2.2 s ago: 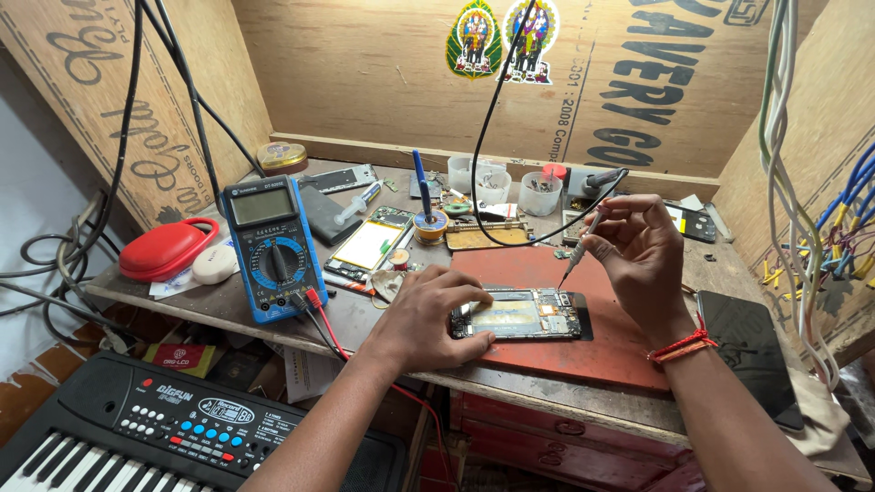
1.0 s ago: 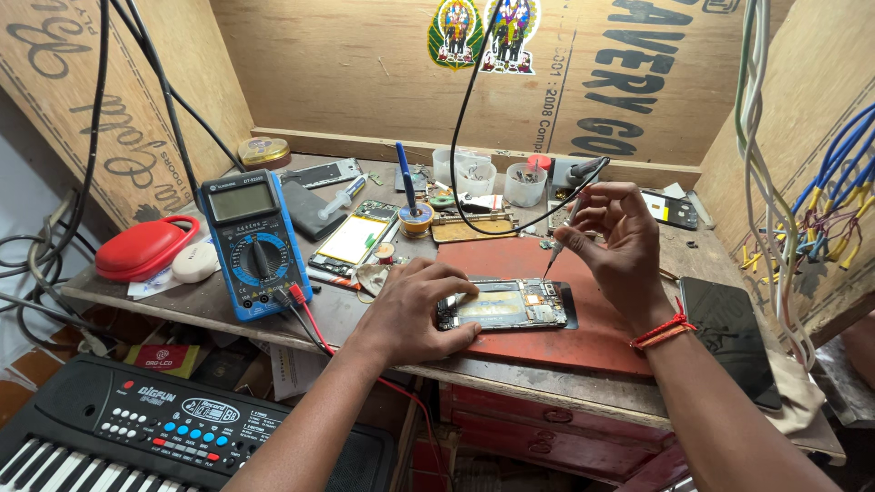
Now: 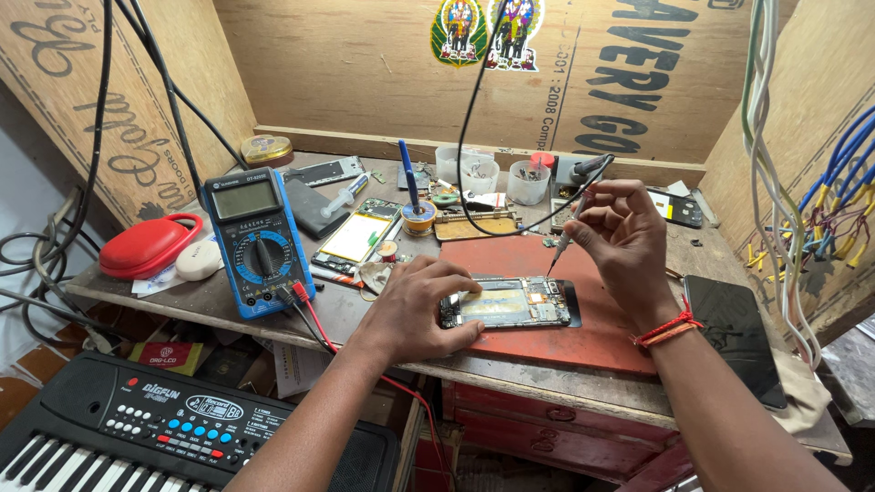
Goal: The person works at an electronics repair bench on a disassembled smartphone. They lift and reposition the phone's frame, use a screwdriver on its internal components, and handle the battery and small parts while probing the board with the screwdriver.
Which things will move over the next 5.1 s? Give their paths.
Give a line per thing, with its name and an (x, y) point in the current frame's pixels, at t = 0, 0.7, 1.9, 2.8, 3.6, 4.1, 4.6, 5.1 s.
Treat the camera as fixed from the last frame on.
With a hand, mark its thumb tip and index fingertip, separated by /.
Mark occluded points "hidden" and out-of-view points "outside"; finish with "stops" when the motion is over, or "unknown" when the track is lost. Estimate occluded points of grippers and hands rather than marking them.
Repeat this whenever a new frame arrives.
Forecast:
silver precision screwdriver with pink cap: (567, 234) (567, 234) (566, 249) (562, 256) stops
right hand: (566, 227)/(589, 193) (572, 225)/(593, 191) (548, 273)/(548, 247) (550, 275)/(548, 234) (553, 273)/(549, 232) (556, 267)/(542, 234) (556, 267)/(536, 236) (556, 268)/(548, 232)

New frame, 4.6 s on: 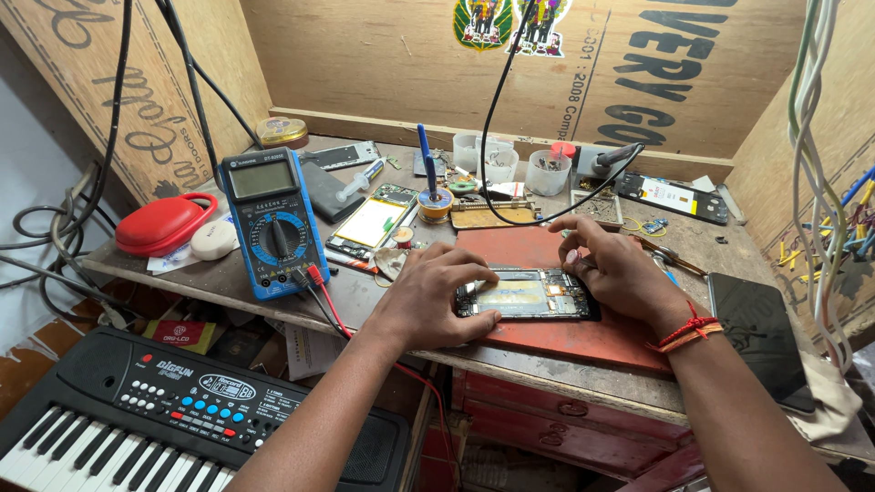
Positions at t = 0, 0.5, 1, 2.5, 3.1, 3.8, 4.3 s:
silver precision screwdriver with pink cap: (582, 251) (583, 251) hidden (585, 245) (613, 227) (595, 223) (594, 223)
right hand: (573, 261)/(553, 228) (572, 261)/(566, 224) (569, 262)/(559, 231) (578, 254)/(573, 221) (619, 196)/(627, 183) (590, 222)/(620, 181) (587, 225)/(616, 180)

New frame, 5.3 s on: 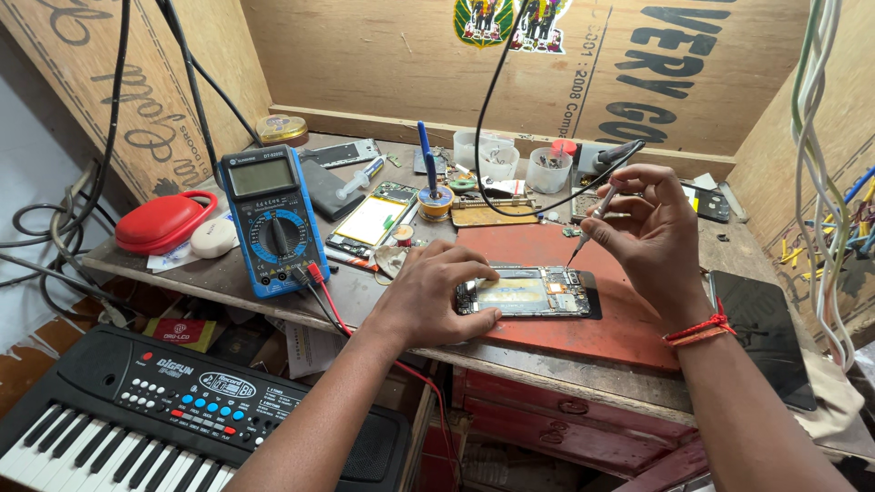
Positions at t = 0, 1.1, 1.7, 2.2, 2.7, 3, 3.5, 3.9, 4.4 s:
silver precision screwdriver with pink cap: (593, 221) (644, 226) (640, 223) (637, 226) (637, 227) (632, 225) (583, 239) (574, 245) (575, 250)
right hand: (590, 222)/(617, 180) (641, 209)/(666, 176) (643, 210)/(665, 177) (631, 216)/(662, 181) (626, 218)/(665, 184) (601, 223)/(650, 177) (596, 251)/(603, 239) (604, 251)/(605, 244) (626, 254)/(611, 243)

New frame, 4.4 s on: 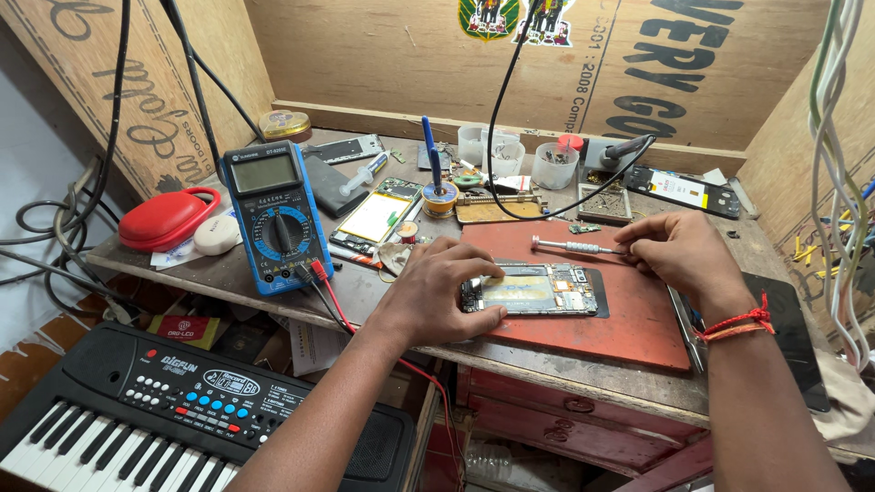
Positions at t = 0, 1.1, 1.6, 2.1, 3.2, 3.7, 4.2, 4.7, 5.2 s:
silver precision screwdriver with pink cap: (581, 247) (583, 260) (583, 260) (583, 260) (582, 259) (607, 223) (631, 244) (618, 250) (618, 251)
right hand: (633, 251)/(618, 240) (686, 203)/(685, 200) (663, 236)/(652, 234) (659, 238)/(645, 237) (595, 261)/(584, 249) (612, 239)/(605, 187) (620, 256)/(652, 193) (607, 267)/(636, 203) (604, 268)/(633, 203)

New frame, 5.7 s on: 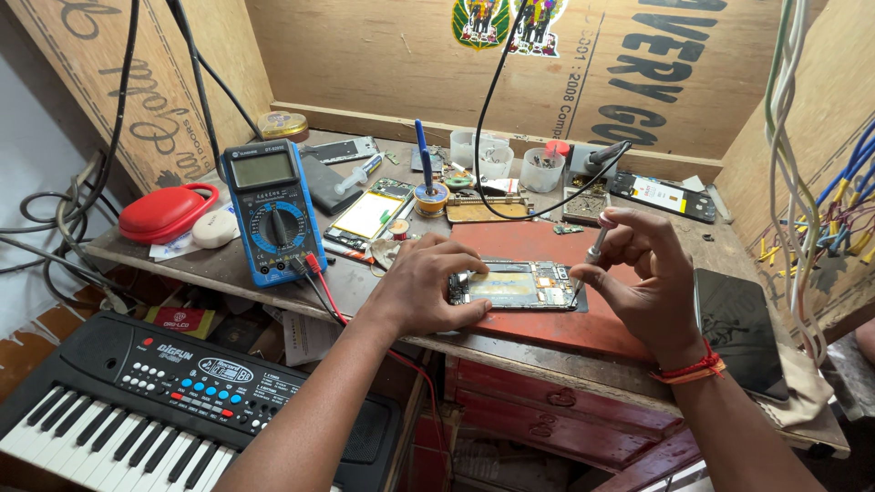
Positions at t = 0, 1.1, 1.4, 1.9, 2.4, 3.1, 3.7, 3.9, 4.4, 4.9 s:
silver precision screwdriver with pink cap: (593, 253) (587, 257) (588, 256) (588, 255) (589, 255) (590, 255) (590, 255) (595, 252) (604, 237) (651, 230)
right hand: (574, 273)/(606, 215) (586, 269)/(604, 213) (583, 267)/(602, 211) (590, 263)/(606, 211) (591, 256)/(604, 208) (595, 254)/(604, 207) (592, 253)/(611, 204) (598, 248)/(621, 201) (612, 232)/(646, 195) (658, 223)/(703, 196)

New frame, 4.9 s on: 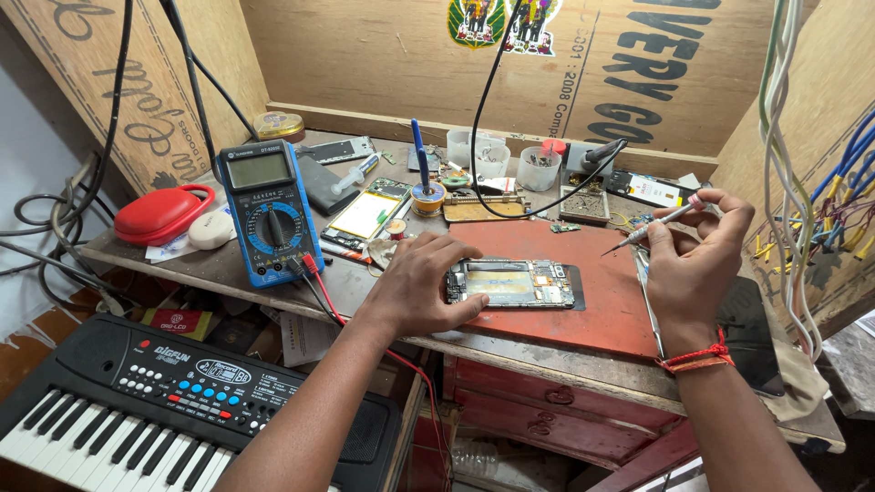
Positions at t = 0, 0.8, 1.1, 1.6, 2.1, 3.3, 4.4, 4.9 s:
silver precision screwdriver with pink cap: (648, 228) (652, 228) (647, 229) (647, 226) (654, 219) (606, 239) (585, 229) (581, 239)
left hand: (480, 302)/(473, 261) (628, 325)/(591, 262) (632, 312)/(586, 265) (591, 246)/(597, 236) (596, 243)/(595, 244) (485, 316)/(465, 237) (473, 312)/(460, 262) (474, 311)/(461, 262)
right hand: (655, 221)/(699, 194) (652, 222)/(698, 199) (652, 222)/(698, 199) (659, 220)/(707, 197) (660, 215)/(707, 192) (617, 231)/(642, 198) (585, 215)/(600, 182) (584, 221)/(595, 187)

